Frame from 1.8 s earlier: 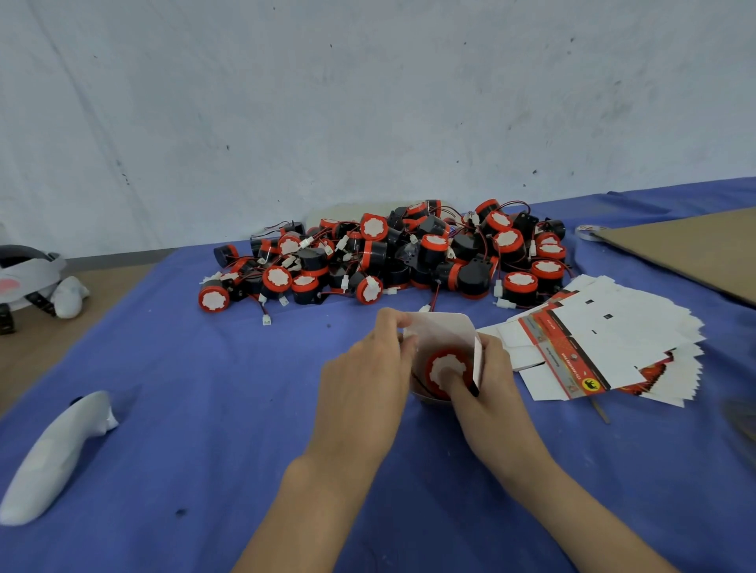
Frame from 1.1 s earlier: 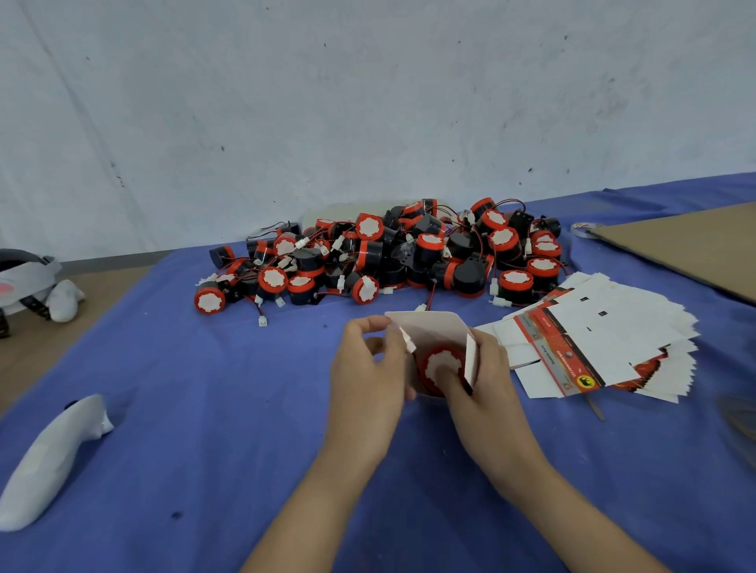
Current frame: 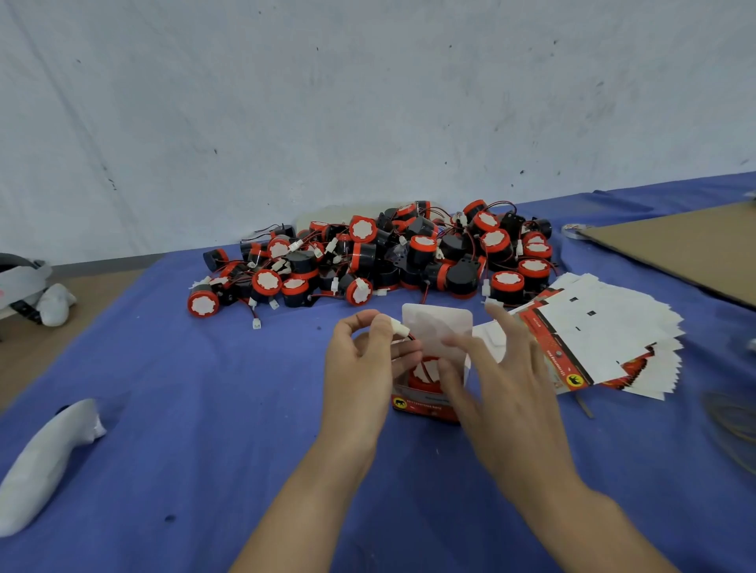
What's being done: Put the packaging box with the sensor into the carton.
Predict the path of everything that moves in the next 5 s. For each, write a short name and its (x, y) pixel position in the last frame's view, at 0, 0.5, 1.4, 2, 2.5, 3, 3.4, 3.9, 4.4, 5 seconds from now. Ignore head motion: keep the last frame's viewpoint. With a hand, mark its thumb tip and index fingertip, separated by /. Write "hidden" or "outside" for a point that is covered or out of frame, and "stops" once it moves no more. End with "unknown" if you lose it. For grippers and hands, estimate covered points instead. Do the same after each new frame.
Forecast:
red and white packaging box: (432, 376) (429, 375) (426, 376) (425, 380) (425, 377) (427, 380) (423, 380) (435, 351) (432, 363) (436, 365)
red and black round sensor: (426, 373) (422, 376) (426, 376) (422, 377) (422, 377) (425, 378) (422, 380) (436, 353) (432, 363) (435, 371)
left hand: (383, 316)/(385, 311) (398, 324)/(403, 315) (412, 355)/(404, 361) (395, 360)/(394, 367) (391, 347)/(381, 380) (387, 323)/(403, 329) (401, 351)/(412, 361) (412, 345)/(413, 319) (415, 346)/(417, 329) (420, 355)/(422, 339)
right hand: (445, 368)/(448, 343) (428, 378)/(432, 380) (448, 390)/(433, 327) (440, 382)/(436, 340) (436, 384)/(439, 347) (475, 334)/(452, 337) (451, 357)/(433, 344) (474, 345)/(449, 316) (454, 341)/(439, 325) (459, 350)/(448, 327)

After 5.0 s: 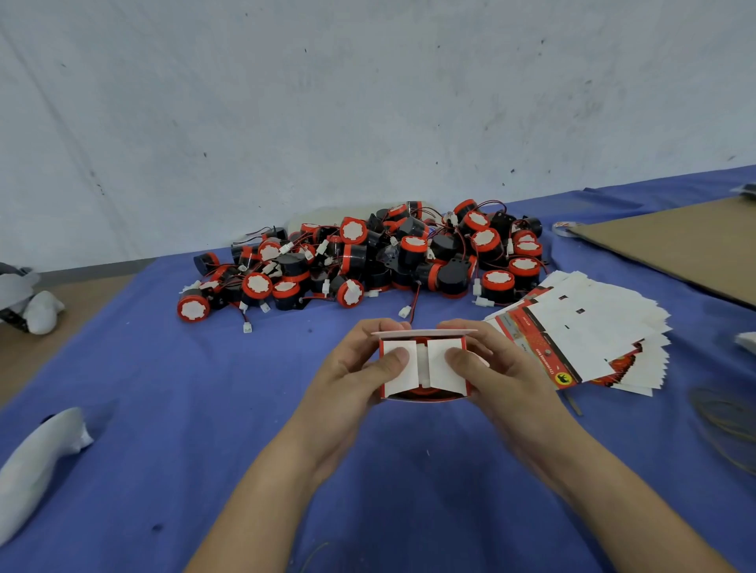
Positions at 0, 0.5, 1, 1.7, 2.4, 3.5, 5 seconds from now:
red and white packaging box: (424, 366) (424, 379) (424, 380) (438, 382) (435, 379) (437, 380) (420, 379)
left hand: (407, 356)/(410, 340) (399, 356)/(418, 341) (413, 358)/(425, 345) (421, 352)/(428, 343) (412, 345)/(424, 348) (418, 347)/(427, 340) (399, 344)/(417, 341)
right hand: (447, 351)/(435, 328) (450, 349)/(436, 339) (446, 356)/(431, 339) (477, 336)/(441, 344) (457, 339)/(433, 344) (462, 337)/(431, 344) (413, 344)/(402, 347)

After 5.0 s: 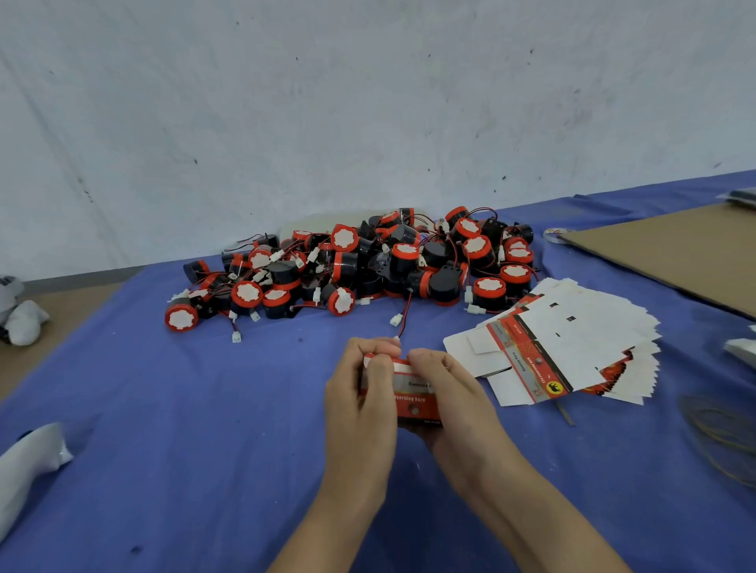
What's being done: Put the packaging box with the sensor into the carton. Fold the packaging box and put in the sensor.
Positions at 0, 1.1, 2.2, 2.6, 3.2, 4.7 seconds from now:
red and white packaging box: (409, 391) (412, 383) (543, 422) hidden hidden hidden
red and white packaging box: (528, 356) (528, 356) (528, 356) (528, 356) (528, 356) (442, 362)
left hand: (387, 355)/(406, 352) (397, 346)/(408, 355) (504, 389)/(519, 394) unknown
right hand: (401, 355)/(391, 358) (414, 339)/(404, 364) (610, 357)/(565, 349) outside (564, 368)/(551, 345) (507, 307)/(478, 311)

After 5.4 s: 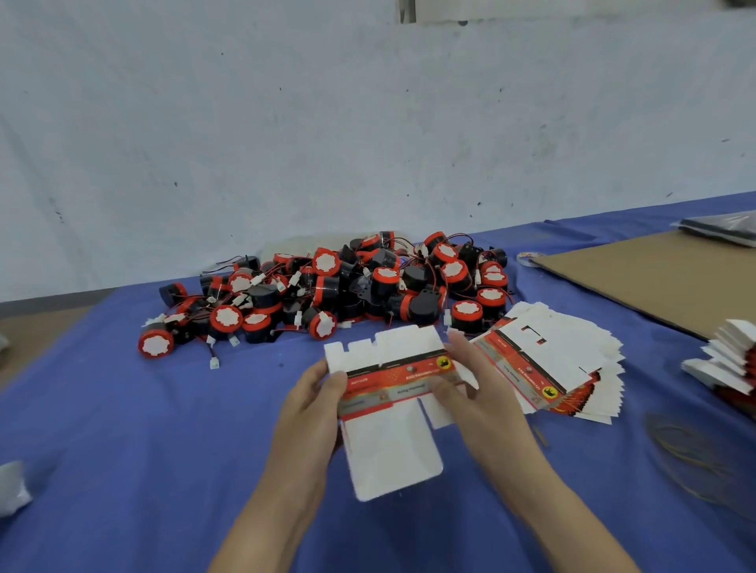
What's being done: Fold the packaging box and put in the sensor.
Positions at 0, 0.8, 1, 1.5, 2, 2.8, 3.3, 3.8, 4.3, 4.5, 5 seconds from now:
red and white packaging box: (393, 388) (396, 390) (388, 386) (375, 378) (363, 377) (390, 363) (406, 400) (386, 415) (392, 429) (390, 432) (410, 422)
left hand: (338, 371)/(349, 355) (368, 362)/(380, 357) (423, 375)/(399, 337) (384, 356)/(361, 343) (401, 368)/(334, 320) (411, 388)/(342, 323) (363, 376)/(399, 361) (354, 390)/(392, 353) (374, 395)/(393, 371) (372, 408)/(385, 386) (378, 362)/(406, 338)
right hand: (430, 379)/(438, 333) (377, 407)/(431, 321) (379, 429)/(405, 342) (410, 395)/(401, 343) (389, 387)/(397, 325) (396, 380)/(444, 304) (424, 365)/(394, 356) (391, 391)/(382, 351) (390, 415)/(390, 364) (387, 420)/(369, 370) (419, 402)/(407, 382)

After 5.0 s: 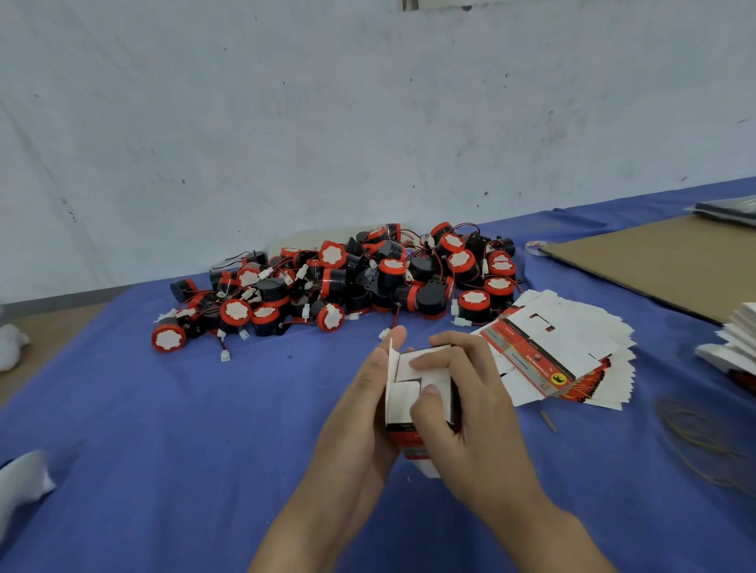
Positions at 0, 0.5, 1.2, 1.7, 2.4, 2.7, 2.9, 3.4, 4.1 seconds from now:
red and white packaging box: (417, 408) (414, 405) (427, 403) (426, 394) (406, 396) (438, 396) stops
red and black round sensor: (328, 315) (328, 315) (328, 315) (328, 315) (328, 315) (328, 315) (328, 315) (328, 315) (345, 304)
left hand: (384, 348)/(412, 325) (422, 398)/(420, 348) (423, 390)/(442, 368) (389, 361)/(433, 357) (433, 450)/(476, 405) (406, 405)/(438, 394) (331, 345)/(343, 324) (323, 332)/(305, 320) (356, 312)/(325, 307)
right hand: (425, 387)/(413, 369) (386, 413)/(403, 338) (429, 385)/(423, 333) (436, 379)/(420, 328) (433, 369)/(420, 345) (453, 349)/(438, 347) (451, 341)/(443, 329) (519, 306)/(499, 283) (531, 299)/(515, 281)

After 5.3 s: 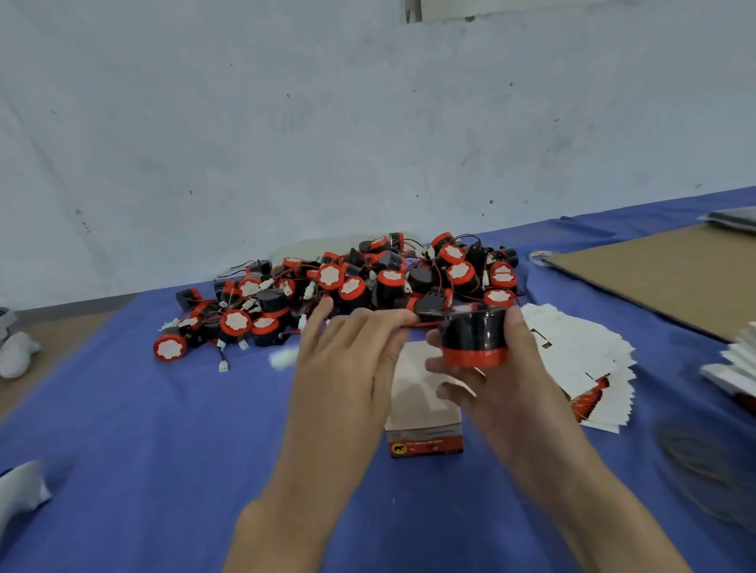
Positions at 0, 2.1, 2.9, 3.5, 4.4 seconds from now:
red and white packaging box: (423, 410) (423, 410) (432, 384) (393, 409) (414, 410)
red and black round sensor: (475, 338) (407, 329) (388, 368) (377, 397) (413, 410)
left hand: (399, 327)/(409, 313) (382, 335)/(403, 339) (362, 361)/(369, 370) (366, 395)/(375, 383) (377, 432)/(396, 405)
right hand: (503, 317)/(434, 323) (469, 338)/(468, 285) (419, 423)/(437, 365) (396, 438)/(398, 386) (422, 452)/(431, 386)

